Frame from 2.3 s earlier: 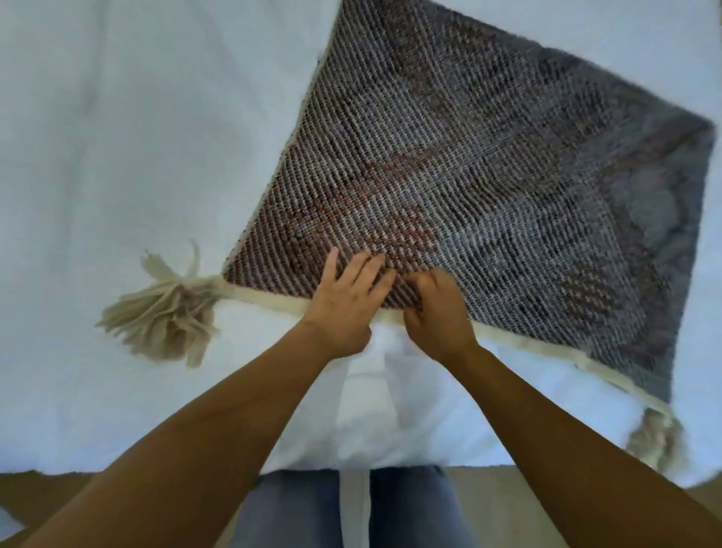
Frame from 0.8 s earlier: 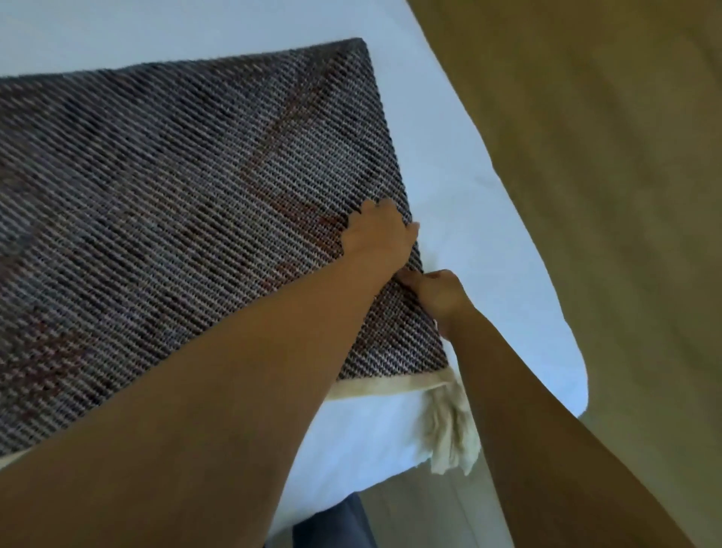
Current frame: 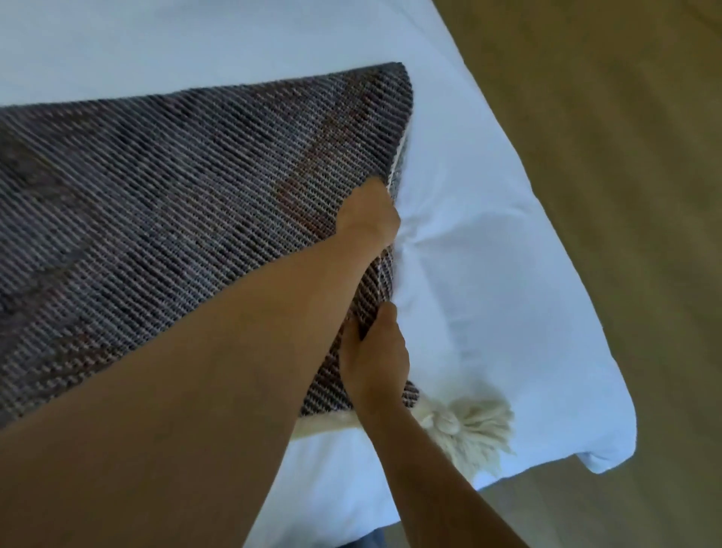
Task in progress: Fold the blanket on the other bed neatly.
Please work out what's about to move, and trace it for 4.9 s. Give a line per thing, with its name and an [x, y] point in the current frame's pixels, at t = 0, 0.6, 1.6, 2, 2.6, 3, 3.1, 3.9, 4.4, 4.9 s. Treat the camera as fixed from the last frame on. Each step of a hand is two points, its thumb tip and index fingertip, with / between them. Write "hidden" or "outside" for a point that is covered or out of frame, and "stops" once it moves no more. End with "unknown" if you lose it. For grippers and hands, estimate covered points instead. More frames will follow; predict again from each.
patterned woven blanket with tassels: [203, 226] [82, 254] outside outside outside [54, 259] [52, 254] [99, 236] [125, 234] [101, 246]
left hand: [377, 203]/[372, 192] [66, 212]/[69, 210] outside outside outside outside outside [84, 106]/[77, 103] [106, 115]/[96, 124] [92, 124]/[83, 100]
right hand: [356, 313]/[370, 309] [57, 356]/[84, 347] outside outside outside outside outside [75, 105]/[145, 112] [132, 107]/[168, 88] [151, 165]/[185, 128]

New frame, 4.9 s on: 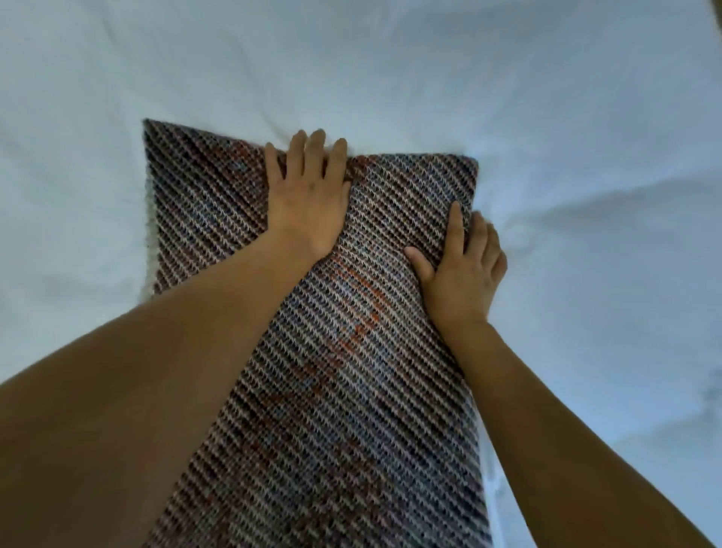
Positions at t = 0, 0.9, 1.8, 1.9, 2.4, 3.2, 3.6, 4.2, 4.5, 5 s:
patterned woven blanket with tassels: [333, 339] [316, 376] [322, 396] [320, 387] [327, 322] [316, 429] outside outside outside outside
left hand: [349, 178]/[334, 137] [311, 478]/[272, 421] [312, 367]/[287, 297] [334, 326]/[315, 254] [325, 218]/[289, 125] [189, 328]/[194, 287] outside outside outside outside/[415, 481]
right hand: [409, 244]/[457, 202] [388, 470]/[413, 416] [371, 344]/[397, 298] [338, 305]/[357, 244] [335, 227]/[362, 128] [415, 300]/[421, 267] outside outside outside [447, 399]/[425, 399]

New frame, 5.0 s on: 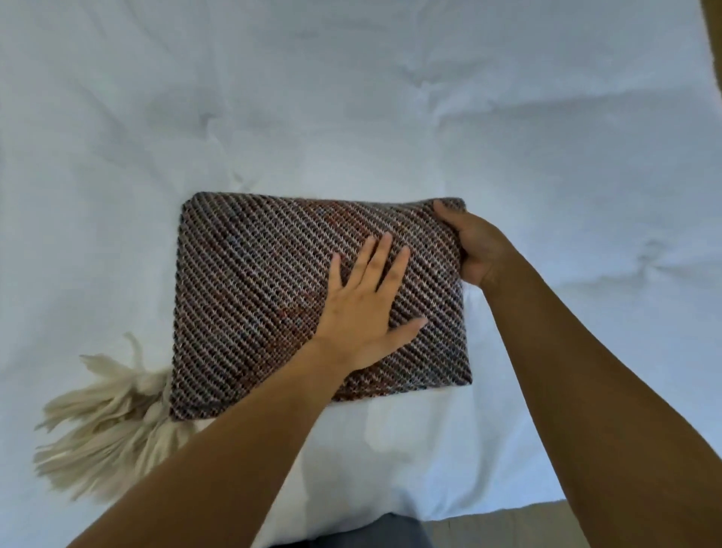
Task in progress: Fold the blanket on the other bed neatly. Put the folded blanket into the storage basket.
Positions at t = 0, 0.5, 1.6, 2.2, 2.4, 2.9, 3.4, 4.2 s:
patterned woven blanket with tassels: [316, 296] [324, 293] [323, 302] [411, 475] outside outside outside outside
left hand: [420, 316]/[397, 242] [316, 264]/[295, 221] [248, 292]/[215, 278] [312, 438]/[296, 380] outside outside outside outside
right hand: [426, 207]/[412, 221] [302, 268]/[316, 220] [390, 287]/[445, 265] [539, 527]/[586, 517] outside unknown

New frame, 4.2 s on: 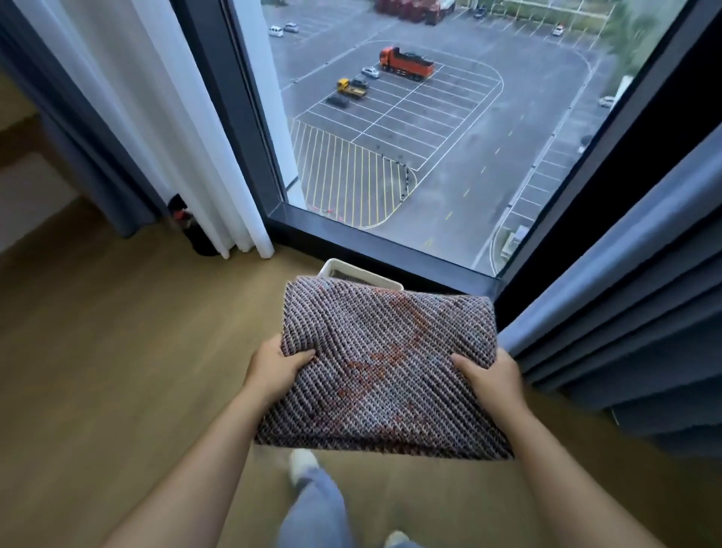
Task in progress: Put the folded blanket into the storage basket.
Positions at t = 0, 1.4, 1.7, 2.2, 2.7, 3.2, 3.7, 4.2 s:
patterned woven blanket with tassels: [387, 369] [363, 290] [357, 289] [358, 297] [356, 294] [359, 305] [358, 294] [357, 298]
left hand: [313, 353]/[308, 339] [330, 282]/[327, 283] [332, 284]/[325, 271] [334, 313]/[344, 282] [338, 301]/[347, 279] [350, 317]/[358, 288] [342, 305]/[341, 286] [333, 312]/[334, 291]
right hand: [452, 354]/[468, 348] [385, 301]/[393, 302] [381, 297]/[400, 286] [366, 323]/[379, 292] [362, 308]/[372, 289] [352, 322]/[364, 290] [357, 308]/[374, 292] [366, 323]/[379, 306]

